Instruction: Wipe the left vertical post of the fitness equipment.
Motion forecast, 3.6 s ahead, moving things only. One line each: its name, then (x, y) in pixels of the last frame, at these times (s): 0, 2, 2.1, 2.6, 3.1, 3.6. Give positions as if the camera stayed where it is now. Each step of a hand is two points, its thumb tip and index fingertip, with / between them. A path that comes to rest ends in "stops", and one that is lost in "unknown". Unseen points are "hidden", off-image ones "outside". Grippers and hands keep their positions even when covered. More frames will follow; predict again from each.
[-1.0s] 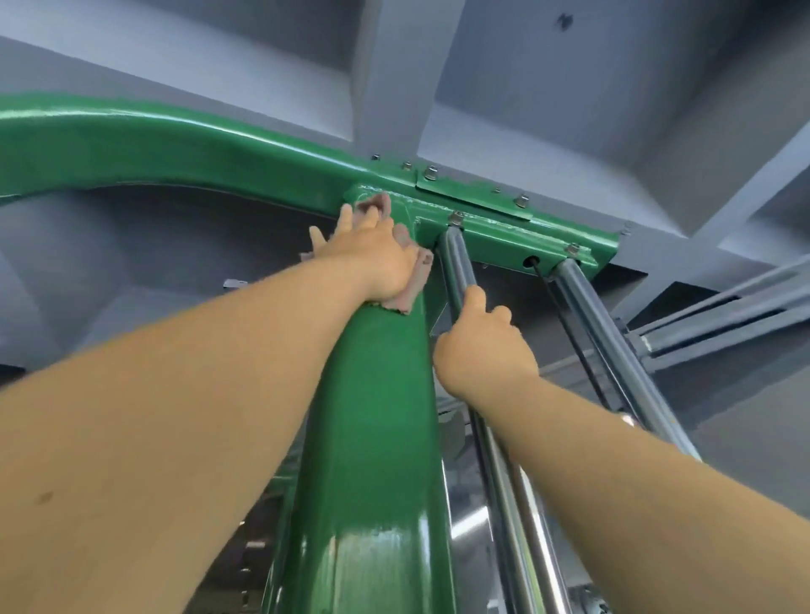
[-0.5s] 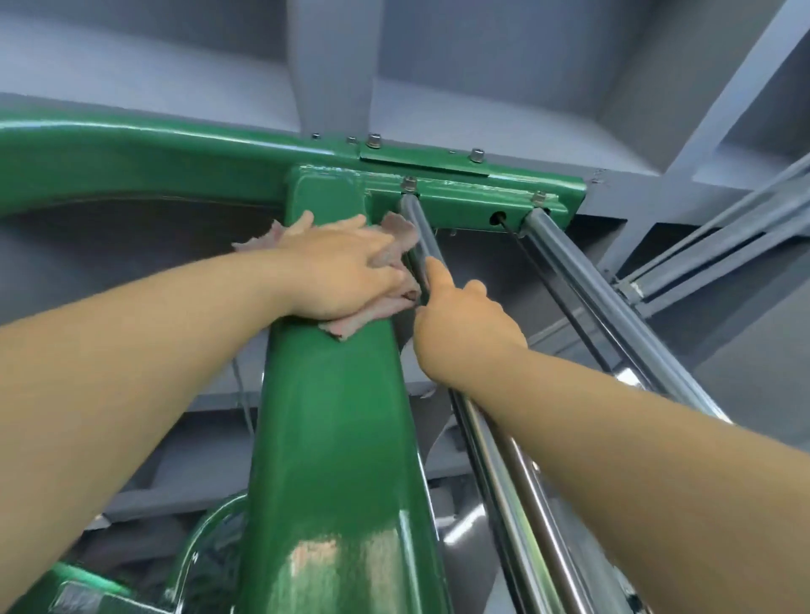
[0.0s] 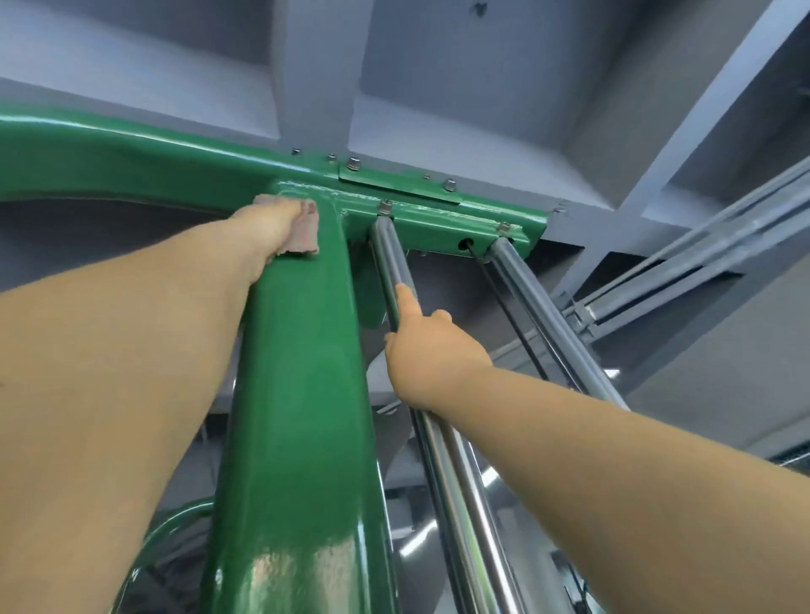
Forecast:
small pinkish-brown cleaning cloth: (291, 225) (330, 216) (331, 250) (338, 323) (370, 423) (249, 472)
left hand: (301, 205)/(307, 220) (261, 257)/(268, 256) (263, 265)/(268, 261) (277, 287)/(238, 261) (245, 396)/(234, 374) (244, 433)/(239, 447)
right hand: (412, 353)/(405, 284) (320, 235)/(313, 240) (323, 265)/(303, 276) (325, 320)/(301, 348) (346, 379)/(317, 420) (258, 506)/(269, 384)

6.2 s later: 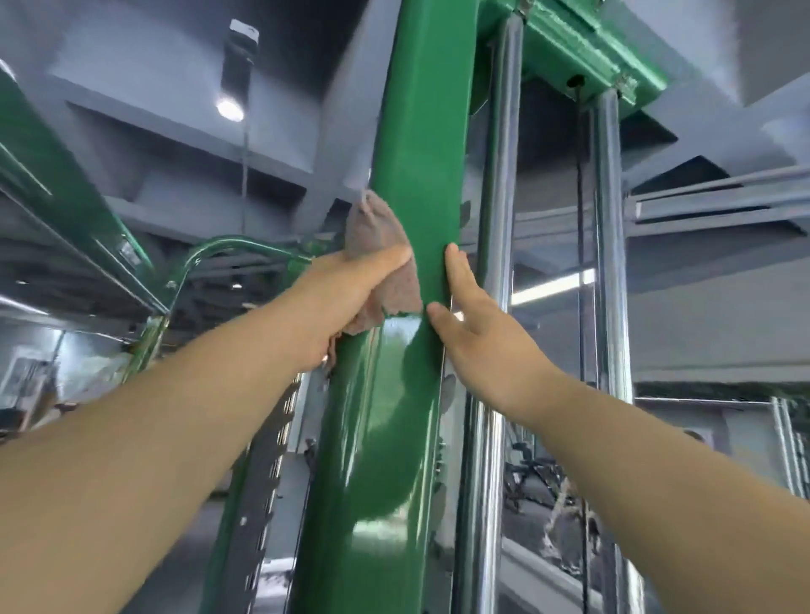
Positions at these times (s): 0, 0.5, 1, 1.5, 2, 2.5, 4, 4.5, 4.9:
small pinkish-brown cleaning cloth: (378, 262) (400, 261) (404, 392) (414, 410) (402, 346) outside outside (391, 576) (435, 286)
left hand: (414, 246)/(404, 272) (436, 256)/(374, 202) (424, 430)/(459, 354) (454, 463)/(469, 383) (432, 374)/(447, 288) outside outside (373, 356)/(343, 301) (365, 295)/(352, 270)
right hand: (432, 302)/(449, 238) (471, 364)/(509, 300) (468, 408)/(517, 362) (472, 414)/(518, 366) (478, 482)/(514, 415) (452, 608)/(492, 529) outside (389, 565)/(405, 579) (454, 273)/(416, 312)

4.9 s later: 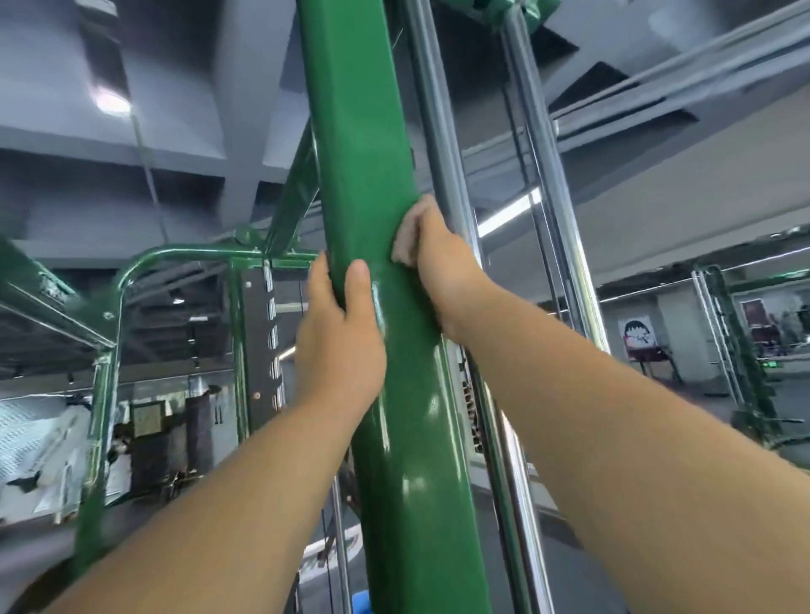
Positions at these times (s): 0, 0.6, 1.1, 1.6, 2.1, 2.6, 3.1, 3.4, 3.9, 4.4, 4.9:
small pinkish-brown cleaning cloth: (411, 234) (393, 89) (409, 156) (427, 309) (450, 397) (456, 441) (475, 484) (475, 592) outside (330, 563) (371, 529)
left hand: (351, 258)/(326, 239) (347, 164)/(324, 164) (350, 168)/(333, 181) (380, 304)/(336, 283) (370, 339)/(355, 322) (341, 444)/(393, 463) (367, 587)/(402, 610) (376, 599)/(405, 587) outside/(392, 606) (311, 574)/(302, 526) (380, 540)/(397, 535)
right hand: (424, 218)/(401, 262) (401, 82)/(392, 108) (401, 142)/(399, 150) (434, 265)/(381, 305) (457, 365)/(410, 395) (451, 395)/(425, 421) (463, 418)/(424, 442) (478, 550)/(492, 532) outside/(412, 604) (434, 565)/(395, 487) (406, 561)/(428, 473)

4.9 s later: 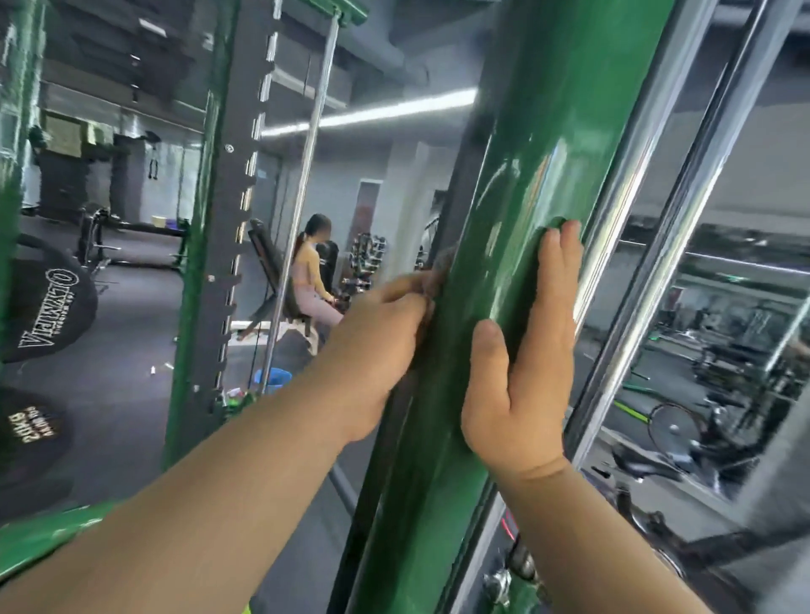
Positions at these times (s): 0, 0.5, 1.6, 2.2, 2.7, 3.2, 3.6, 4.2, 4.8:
small pinkish-brown cleaning cloth: (430, 281) (436, 312) (439, 449) (486, 479) (378, 512) (410, 452) (493, 600) (490, 474) (466, 590)
left hand: (430, 297)/(466, 294) (440, 308)/(464, 323) (461, 539)/(488, 487) (466, 513)/(473, 485) (380, 486)/(381, 492) (417, 457)/(420, 414) outside/(519, 555) (430, 441)/(433, 439) (435, 471)/(422, 464)
right hand: (496, 311)/(550, 240) (497, 314)/(553, 247) (521, 469)/(491, 460) (579, 563)/(560, 527) (475, 489)/(493, 429) (465, 509)/(492, 446) (501, 554)/(439, 540) (500, 458)/(483, 429) (466, 572)/(475, 518)

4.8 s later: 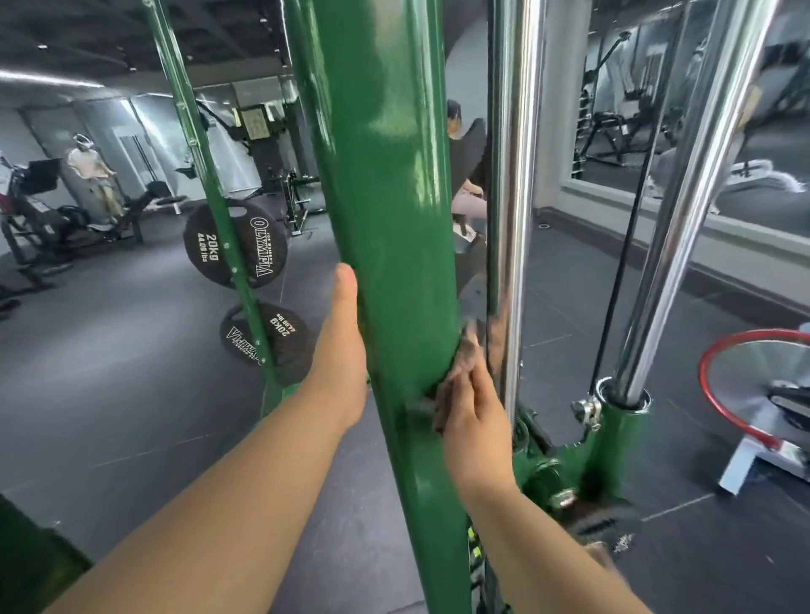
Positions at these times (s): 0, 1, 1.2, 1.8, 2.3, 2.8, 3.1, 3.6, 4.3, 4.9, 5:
small pinkish-brown cleaning cloth: (457, 373) (431, 396) (419, 480) (404, 440) (379, 422) (369, 424) (391, 449) (394, 476) (465, 440) (450, 445) (440, 493)
left hand: (353, 254)/(399, 271) (375, 414)/(408, 426) (364, 429)/(390, 432) (387, 443)/(378, 433) (362, 399)/(384, 407) (394, 402)/(452, 416) (382, 413)/(423, 437) (386, 458)/(410, 488) (365, 467)/(366, 445) (400, 428)/(412, 418) (397, 426)/(409, 417)
right hand: (460, 361)/(465, 316) (423, 407)/(435, 363) (417, 469)/(417, 463) (437, 456)/(431, 413) (441, 409)/(453, 374) (442, 412)/(461, 384) (437, 419)/(459, 386) (439, 431)/(460, 403) (455, 437)/(472, 431) (443, 454)/(455, 435) (429, 498)/(436, 484)

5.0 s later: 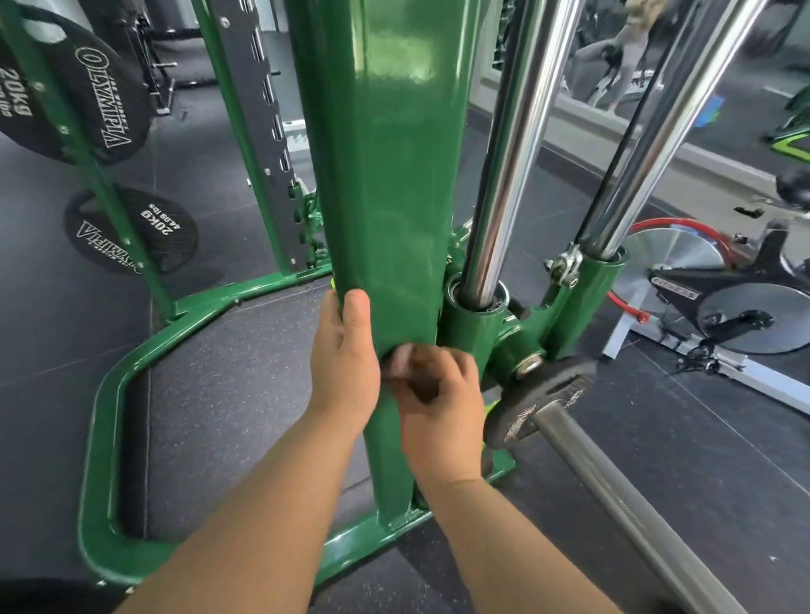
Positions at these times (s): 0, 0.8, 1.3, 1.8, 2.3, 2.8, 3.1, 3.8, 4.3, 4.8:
small pinkish-brown cleaning cloth: (409, 367) (421, 349) (444, 327) (404, 382) (426, 370) (406, 392) (385, 382) (368, 406) (389, 444) (380, 454)
left hand: (354, 285)/(367, 276) (345, 292)/(331, 293) (359, 306)/(360, 290) (338, 361)/(377, 350) (353, 363)/(386, 354) (355, 398)/(377, 366) (339, 387)/(383, 372) (349, 414)/(344, 397) (344, 408)/(349, 415) (385, 455)/(369, 436)
right hand: (396, 376)/(404, 357) (408, 358)/(424, 349) (439, 331)/(447, 314) (396, 394)/(405, 376) (427, 382)/(440, 349) (411, 410)/(405, 387) (408, 388)/(382, 368) (387, 413)/(360, 398) (394, 412)/(392, 378) (389, 412)/(397, 383)

